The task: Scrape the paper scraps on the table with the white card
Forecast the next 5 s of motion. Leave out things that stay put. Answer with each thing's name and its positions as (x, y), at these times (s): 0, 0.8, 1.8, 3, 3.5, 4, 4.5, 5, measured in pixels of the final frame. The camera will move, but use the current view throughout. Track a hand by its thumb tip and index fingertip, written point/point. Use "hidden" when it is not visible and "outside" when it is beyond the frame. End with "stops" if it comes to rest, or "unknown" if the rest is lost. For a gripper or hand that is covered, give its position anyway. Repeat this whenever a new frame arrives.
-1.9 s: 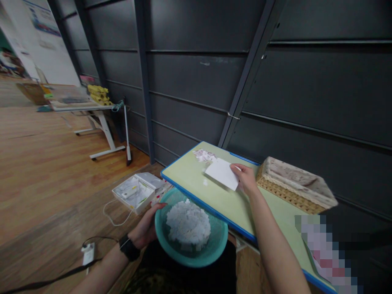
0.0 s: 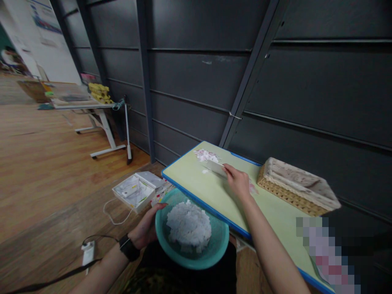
white plastic scraper card: (215, 168) (214, 168) (225, 172) (224, 179) (217, 180) (210, 188) (223, 172) (219, 174)
right hand: (224, 170)/(222, 167) (224, 171)/(222, 167) (234, 166)/(231, 166) (232, 171)/(230, 171) (225, 172)/(223, 174) (217, 180)/(214, 182) (234, 165)/(231, 165) (228, 168)/(225, 168)

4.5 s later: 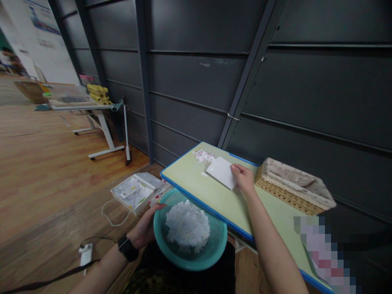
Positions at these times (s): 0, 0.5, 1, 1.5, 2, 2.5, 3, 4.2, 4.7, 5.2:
white plastic scraper card: (222, 172) (217, 175) (221, 175) (220, 179) (221, 178) (218, 181) (216, 182) (218, 186) (215, 192) (214, 185)
small white paper scrap: (203, 174) (203, 174) (203, 179) (203, 179) (203, 179) (201, 185) (200, 189) hidden hidden hidden
right hand: (232, 166)/(230, 166) (227, 168)/(224, 169) (229, 168)/(227, 169) (228, 170)/(226, 171) (228, 169)/(226, 170) (225, 172)/(223, 174) (222, 173)/(220, 176) (224, 177)/(223, 178) (219, 182)/(218, 183) (220, 178)/(218, 179)

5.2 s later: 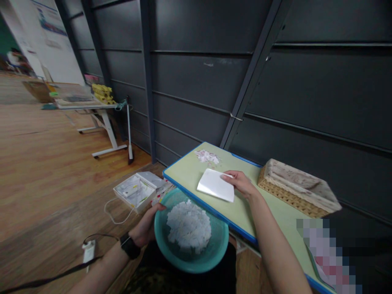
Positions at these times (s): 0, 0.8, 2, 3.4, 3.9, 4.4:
white plastic scraper card: (216, 185) (222, 163) (220, 163) (225, 163) (227, 181) (227, 182)
teal plastic basket with paper scraps: (192, 232) (191, 241) (194, 251) hidden hidden (201, 245)
left hand: (168, 210)/(175, 210) (170, 216)/(175, 216) (172, 222)/(178, 227) unknown
right hand: (222, 178)/(219, 179) (228, 166)/(229, 164) (226, 166)/(226, 163) (234, 161)/(233, 160) (219, 164)/(216, 165) (216, 169)/(214, 168)

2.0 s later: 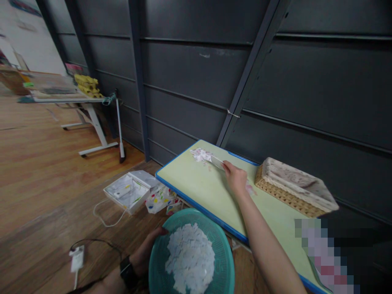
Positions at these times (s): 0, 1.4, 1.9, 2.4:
white plastic scraper card: (217, 163) (222, 163) (224, 182) (225, 183)
teal plastic basket with paper scraps: (191, 258) hidden hidden (198, 250)
right hand: (223, 166)/(223, 163) (233, 161)/(231, 160) (216, 163)/(213, 164) (213, 169)/(211, 168)

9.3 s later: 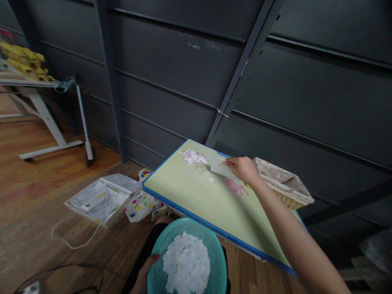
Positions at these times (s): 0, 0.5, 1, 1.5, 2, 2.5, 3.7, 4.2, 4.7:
white plastic scraper card: (222, 168) (224, 172) (215, 173) (212, 186) (214, 219) (211, 227) outside outside outside
teal plastic basket with paper scraps: hidden hidden (186, 264) (186, 264) (191, 261) (191, 263) hidden hidden outside
right hand: (226, 163)/(226, 164) (228, 166)/(229, 171) (220, 168)/(222, 173) (220, 191)/(219, 193) (231, 229)/(225, 223) (228, 241)/(219, 232) (220, 246)/(231, 273) (202, 275)/(201, 272) (205, 263)/(204, 269)

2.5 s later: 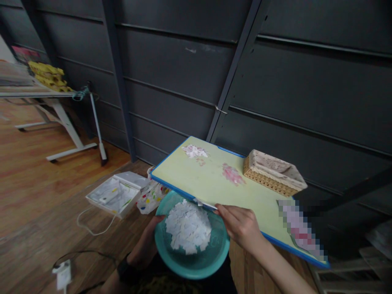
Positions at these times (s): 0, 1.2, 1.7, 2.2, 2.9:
white plastic scraper card: (207, 206) (233, 261) (218, 293) (222, 281) (221, 273)
teal plastic basket with paper scraps: (192, 235) hidden hidden (197, 272) (195, 269)
right hand: (222, 216)/(214, 209) (215, 221)/(225, 243) (203, 248)/(202, 247) (205, 237)/(204, 243) (202, 235)/(201, 239)

